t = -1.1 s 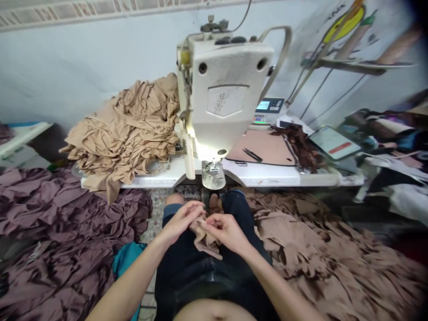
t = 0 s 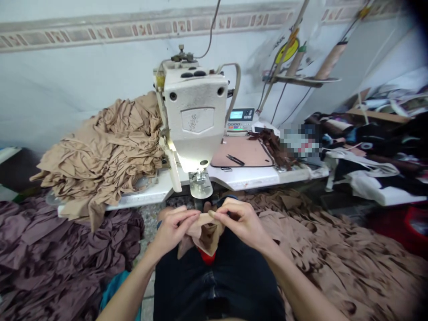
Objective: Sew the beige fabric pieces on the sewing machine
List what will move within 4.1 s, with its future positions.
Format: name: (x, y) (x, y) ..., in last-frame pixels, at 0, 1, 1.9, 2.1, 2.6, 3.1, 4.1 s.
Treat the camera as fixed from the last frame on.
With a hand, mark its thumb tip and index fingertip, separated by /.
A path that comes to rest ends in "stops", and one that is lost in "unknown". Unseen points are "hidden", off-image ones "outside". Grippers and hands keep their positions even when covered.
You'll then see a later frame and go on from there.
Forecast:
beige fabric garment: (203, 235) (205, 214) (189, 209) (182, 207) (212, 237) (219, 251) (208, 219)
left hand: (195, 216)/(201, 215) (195, 189)/(188, 193) (172, 195)/(168, 198) (165, 192)/(162, 193) (193, 225)/(191, 227) (214, 238)/(209, 246) (194, 197)/(193, 203)
right hand: (214, 212)/(216, 222) (215, 186)/(217, 193) (223, 198)/(220, 207) (197, 212)/(193, 212) (211, 227)/(218, 235) (222, 243)/(224, 242) (213, 190)/(214, 197)

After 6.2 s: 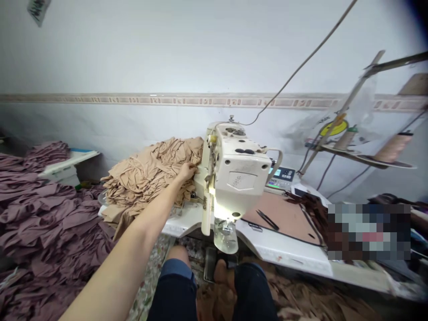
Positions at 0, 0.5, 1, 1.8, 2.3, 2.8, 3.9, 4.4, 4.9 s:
beige fabric garment: (192, 169) (177, 179) (185, 292) (203, 271) (210, 303) (218, 296) (224, 289) (222, 275) (228, 259)
left hand: (199, 162)/(197, 162) (172, 168)/(169, 164) (196, 254)/(193, 250) (204, 263)/(205, 257) (209, 278)/(206, 265) (229, 316)/(225, 283) (214, 268)/(220, 271) (217, 241)/(214, 250) (223, 225)/(215, 221)

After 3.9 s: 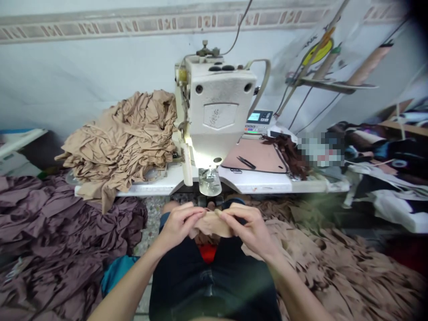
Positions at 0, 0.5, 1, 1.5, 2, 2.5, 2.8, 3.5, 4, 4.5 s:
beige fabric garment: (211, 225) (208, 216) (212, 202) (204, 204) (202, 213) (224, 271) (216, 245) (214, 216) (218, 201) (217, 215)
left hand: (201, 213)/(207, 213) (200, 191)/(199, 199) (205, 176)/(197, 175) (191, 184)/(185, 188) (189, 200)/(191, 203) (224, 254)/(220, 250) (211, 229)/(209, 233) (204, 192)/(200, 198) (204, 175)/(197, 173) (183, 181)/(183, 184)
right hand: (221, 212)/(222, 226) (221, 190)/(220, 198) (226, 178)/(227, 188) (231, 192)/(227, 196) (205, 204)/(203, 209) (218, 260)/(232, 266) (223, 228)/(224, 237) (220, 190)/(219, 197) (226, 176)/(226, 186) (235, 220)/(236, 229)

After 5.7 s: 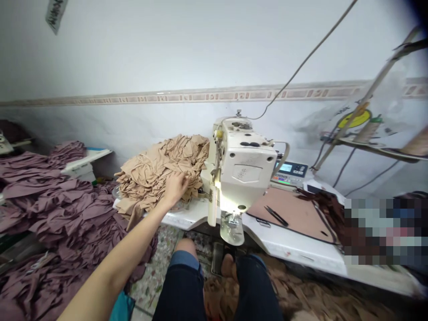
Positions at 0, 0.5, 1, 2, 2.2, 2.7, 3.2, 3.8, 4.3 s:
beige fabric garment: hidden (193, 157) (177, 184) (235, 300) (224, 288) (230, 282) (229, 281) (230, 268) (232, 254)
left hand: (190, 179)/(190, 177) (194, 155)/(193, 158) (172, 177)/(169, 178) (225, 283)/(220, 291) (224, 276)/(222, 271) (217, 257)/(224, 262) (217, 254)/(224, 255) (222, 235)/(222, 242) (228, 220)/(220, 220)

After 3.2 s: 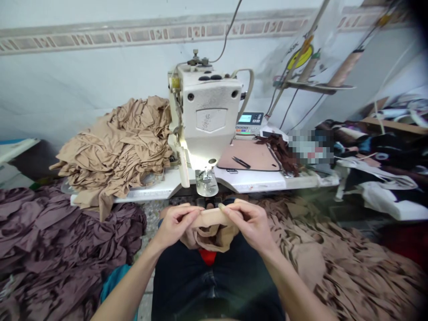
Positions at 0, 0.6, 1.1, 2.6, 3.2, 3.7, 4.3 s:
beige fabric garment: (210, 228) (209, 219) (210, 207) (223, 247) (215, 234) (215, 223) (214, 207)
left hand: (197, 212)/(204, 210) (198, 195)/(200, 201) (201, 180)/(195, 182) (203, 226)/(199, 227) (202, 220)/(204, 215) (197, 201)/(201, 208) (201, 180)/(194, 180)
right hand: (225, 208)/(224, 217) (224, 192)/(223, 199) (226, 181)/(224, 187) (215, 235)/(224, 246) (222, 215)/(225, 225) (224, 200)/(224, 207) (226, 181)/(225, 186)

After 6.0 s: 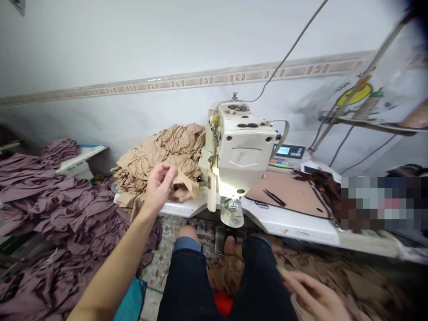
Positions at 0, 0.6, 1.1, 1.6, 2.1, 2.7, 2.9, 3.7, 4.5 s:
beige fabric garment: (182, 186) (196, 296) (224, 267) (220, 283) (243, 300) (228, 269) (227, 265) (230, 238) (233, 235)
left hand: (177, 168)/(176, 172) (222, 237)/(217, 244) (228, 264)/(221, 268) (224, 259)/(224, 256) (235, 293)/(228, 291) (222, 251)/(225, 243) (219, 244)/(226, 246) (226, 212)/(218, 214) (218, 208)/(214, 211)
right hand: (269, 275)/(269, 280) (209, 285)/(199, 276) (233, 249)/(231, 248) (229, 259)/(228, 274) (254, 296)/(256, 298) (240, 253)/(241, 266) (239, 250)/(239, 264) (246, 217)/(246, 227) (252, 219)/(251, 226)

